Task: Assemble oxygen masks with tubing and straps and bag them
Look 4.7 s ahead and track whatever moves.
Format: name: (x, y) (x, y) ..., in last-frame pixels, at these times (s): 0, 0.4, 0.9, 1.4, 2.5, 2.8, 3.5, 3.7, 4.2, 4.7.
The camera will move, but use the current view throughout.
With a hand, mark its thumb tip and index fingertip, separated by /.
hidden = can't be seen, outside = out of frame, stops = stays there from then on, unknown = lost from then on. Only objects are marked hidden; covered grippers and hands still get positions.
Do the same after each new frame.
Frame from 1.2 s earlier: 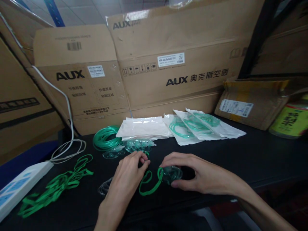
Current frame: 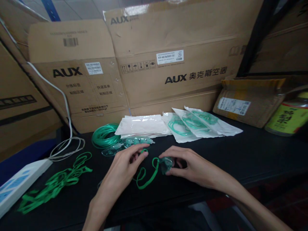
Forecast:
clear oxygen mask: (167, 166) (167, 161) (163, 163) (162, 161) (158, 157) (159, 160) (149, 160) (146, 159) (154, 160) (157, 165)
green elastic strap: (146, 176) (149, 168) (146, 179) (149, 177) (150, 176) (152, 178) (146, 167) (141, 166) (148, 169) (146, 178)
left hand: (147, 153)/(149, 149) (149, 156)/(150, 155) (152, 160)/(156, 160) (153, 160)/(157, 162) (157, 165)/(157, 154) (159, 166)/(159, 155) (147, 158)/(148, 154) (142, 157)/(142, 153) (150, 159)/(154, 160) (152, 152)/(151, 153)
right hand: (165, 174)/(158, 161) (161, 166)/(169, 166) (161, 159)/(161, 167) (160, 160)/(161, 165) (161, 158)/(159, 155) (159, 160)/(157, 160) (169, 151)/(166, 155) (173, 147)/(171, 151) (165, 157)/(157, 158) (158, 171)/(148, 154)

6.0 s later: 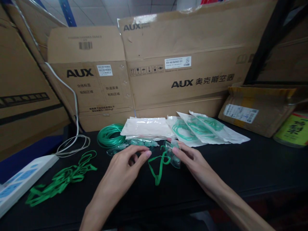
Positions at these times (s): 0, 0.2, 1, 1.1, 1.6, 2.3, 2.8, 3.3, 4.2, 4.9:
clear oxygen mask: (172, 154) (169, 159) (176, 152) (182, 148) (187, 145) (184, 145) (184, 146) (184, 145) (193, 150) (180, 163)
green elastic strap: (158, 169) (164, 168) (171, 183) (172, 172) (179, 168) (179, 170) (179, 170) (179, 171) (193, 188) (212, 202)
coiled green tubing: (111, 135) (111, 135) (111, 135) (111, 135) (111, 131) (110, 131) (112, 132) (92, 121) (142, 104) (142, 144)
left hand: (151, 153)/(151, 153) (167, 160)/(167, 161) (166, 160)/(170, 156) (151, 152)/(154, 147) (122, 139)/(119, 136) (111, 128)/(108, 128) (120, 136)/(113, 138) (91, 112)/(88, 118) (129, 68)/(128, 79) (130, 127)/(128, 137)
right hand: (173, 149)/(166, 149) (167, 155)/(164, 157) (168, 151)/(171, 147) (174, 145)/(177, 143) (179, 140)/(182, 139) (177, 142)/(180, 140) (175, 142)/(178, 140) (176, 142)/(176, 140) (177, 150)/(175, 149) (175, 168)/(173, 166)

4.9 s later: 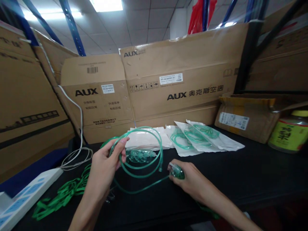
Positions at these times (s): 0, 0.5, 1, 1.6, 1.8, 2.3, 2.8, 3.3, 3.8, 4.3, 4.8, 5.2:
clear oxygen mask: (177, 171) (192, 167) (189, 170) (186, 162) (182, 161) (186, 161) (187, 173) (187, 163) (163, 158) (196, 163) (194, 210) (191, 211)
green elastic strap: (207, 209) (219, 208) (207, 211) (202, 201) (197, 198) (199, 196) (203, 215) (194, 201) (192, 181) (210, 200) hidden hidden
coiled green tubing: (140, 155) (156, 188) (158, 185) (165, 183) (164, 184) (161, 184) (160, 192) (161, 170) (168, 195) (168, 195) (164, 192) (164, 188)
left hand: (129, 139)/(128, 148) (143, 175)/(139, 167) (185, 193)/(181, 191) (163, 203)/(174, 202) (161, 209)/(170, 209) (166, 213)/(172, 208) (164, 226)/(170, 219) (164, 175)/(161, 175) (148, 180)/(145, 174) (140, 190)/(146, 184) (141, 198)/(151, 191) (147, 193)/(153, 193)
right hand: (172, 177)/(171, 175) (185, 179)/(182, 174) (187, 180)/(180, 173) (182, 168)/(182, 165) (177, 166)/(177, 164) (176, 169)/(177, 166) (176, 180)/(175, 173) (175, 167)/(170, 157) (162, 164)/(155, 155) (182, 173)/(181, 166) (191, 225)/(178, 210) (189, 226)/(173, 206)

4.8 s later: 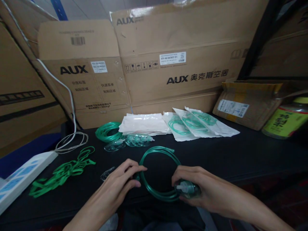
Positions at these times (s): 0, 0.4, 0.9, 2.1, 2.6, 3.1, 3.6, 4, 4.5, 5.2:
clear oxygen mask: (188, 189) (185, 189) (190, 175) (166, 155) (165, 156) (165, 158) (165, 160) (166, 160) (165, 159) (160, 145)
green elastic strap: hidden hidden hidden (188, 183) (187, 182) (188, 184) (190, 187) (190, 187) (190, 185) (178, 167)
left hand: (137, 179)/(147, 173) (143, 174)/(149, 174) (164, 152)/(170, 148) (152, 148)/(156, 145) (153, 151)/(158, 148) (154, 153)/(156, 154) (154, 153)/(157, 156) (152, 154)/(156, 161) (153, 152)/(157, 155) (145, 148)/(149, 148)
right hand: (184, 200)/(172, 189) (182, 202)/(168, 185) (187, 181)/(175, 171) (161, 146)/(165, 155) (160, 148)/(165, 156) (160, 152)/(165, 160) (160, 153)/(166, 161) (159, 156)/(165, 162) (157, 151)/(164, 160) (161, 176)/(166, 173)

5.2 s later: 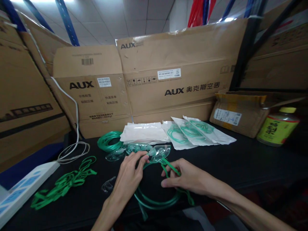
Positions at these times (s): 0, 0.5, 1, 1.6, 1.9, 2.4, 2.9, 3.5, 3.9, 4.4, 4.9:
clear oxygen mask: (160, 153) (159, 167) (159, 163) (156, 169) (160, 169) (165, 164) (169, 159) (178, 154) (178, 139) (176, 137) (175, 138)
green elastic strap: (177, 175) (179, 166) (173, 167) (189, 165) (198, 170) (207, 199) (201, 200) (188, 190) (175, 158) (169, 151) (167, 155)
coiled green tubing: (157, 187) (159, 188) (159, 193) (157, 195) (161, 194) (165, 188) (166, 184) (164, 165) (164, 135) (167, 129) (166, 130)
left hand: (145, 157)/(149, 156) (144, 166)/(149, 165) (147, 170)/(148, 169) (142, 173)/(136, 166) (139, 176)/(141, 178) (147, 170)/(145, 172) (147, 166)/(148, 163) (154, 139)/(151, 139) (156, 124)/(156, 127) (153, 128)/(155, 130) (158, 133)/(158, 134)
right hand: (160, 184)/(165, 182) (172, 167)/(182, 173) (170, 169)/(173, 170) (156, 175)/(148, 164) (159, 173)/(151, 158) (163, 166)/(156, 157) (164, 165)/(162, 158) (169, 155)/(163, 148) (168, 130)/(171, 130) (173, 125)/(176, 127) (169, 129)/(172, 129)

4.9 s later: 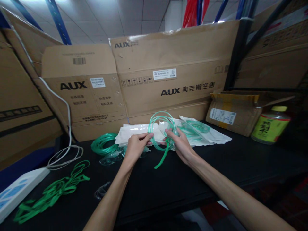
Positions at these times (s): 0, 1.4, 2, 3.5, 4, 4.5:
clear oxygen mask: (171, 139) (167, 149) (172, 144) (206, 193) (217, 216) (217, 219)
green elastic strap: (163, 157) (160, 162) (165, 159) (209, 217) (219, 226) outside
coiled green tubing: (162, 131) (170, 134) (175, 131) (197, 170) (202, 185) (203, 184)
white packaging bag: (140, 132) (140, 132) (142, 133) (165, 171) (150, 149) (154, 149)
left hand: (153, 134)/(154, 135) (163, 143)/(167, 141) (123, 133)/(118, 133) (139, 169)/(138, 175) (147, 136)/(143, 131) (171, 183)/(167, 171)
right hand: (165, 130)/(168, 130) (163, 135)/(163, 132) (167, 132)/(167, 128) (189, 170)/(185, 164) (195, 197)/(185, 188) (193, 194)/(187, 186)

